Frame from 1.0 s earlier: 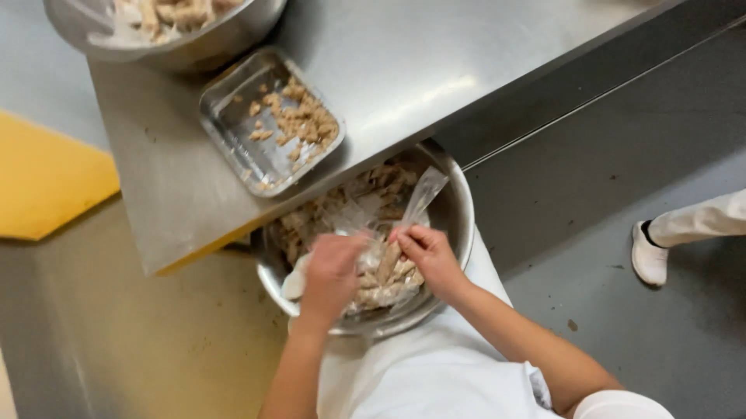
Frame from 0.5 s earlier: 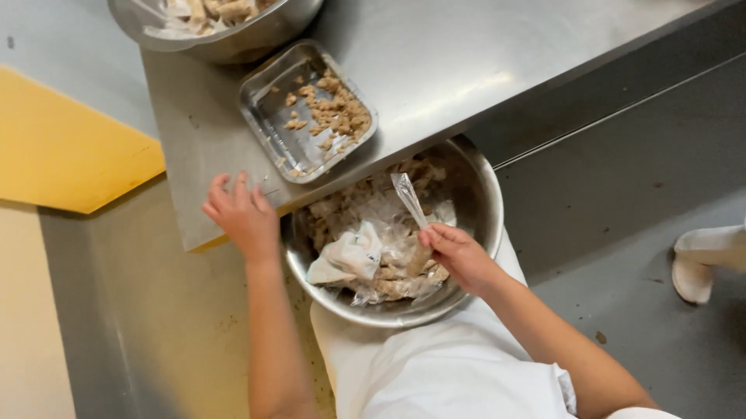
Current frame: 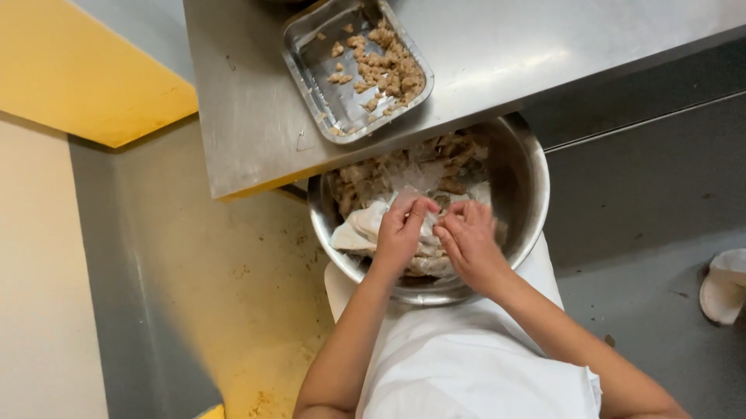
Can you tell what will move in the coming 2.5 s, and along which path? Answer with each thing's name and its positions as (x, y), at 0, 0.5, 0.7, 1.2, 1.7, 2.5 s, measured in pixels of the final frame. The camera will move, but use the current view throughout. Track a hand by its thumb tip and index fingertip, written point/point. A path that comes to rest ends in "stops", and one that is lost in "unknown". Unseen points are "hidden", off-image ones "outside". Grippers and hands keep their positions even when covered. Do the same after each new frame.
sausage in clear plastic casing: (435, 227) (434, 252) (436, 243) (444, 244) (434, 251) (434, 270)
left hand: (426, 198)/(438, 207) (421, 217)/(430, 225) (433, 225)/(433, 237) (438, 236)/(435, 228) (430, 254)/(429, 248) (405, 222)/(407, 223)
right hand: (437, 229)/(439, 235) (443, 222)/(439, 230) (436, 236)/(437, 234) (443, 228)/(440, 224) (438, 252)/(435, 237) (428, 248)/(422, 257)

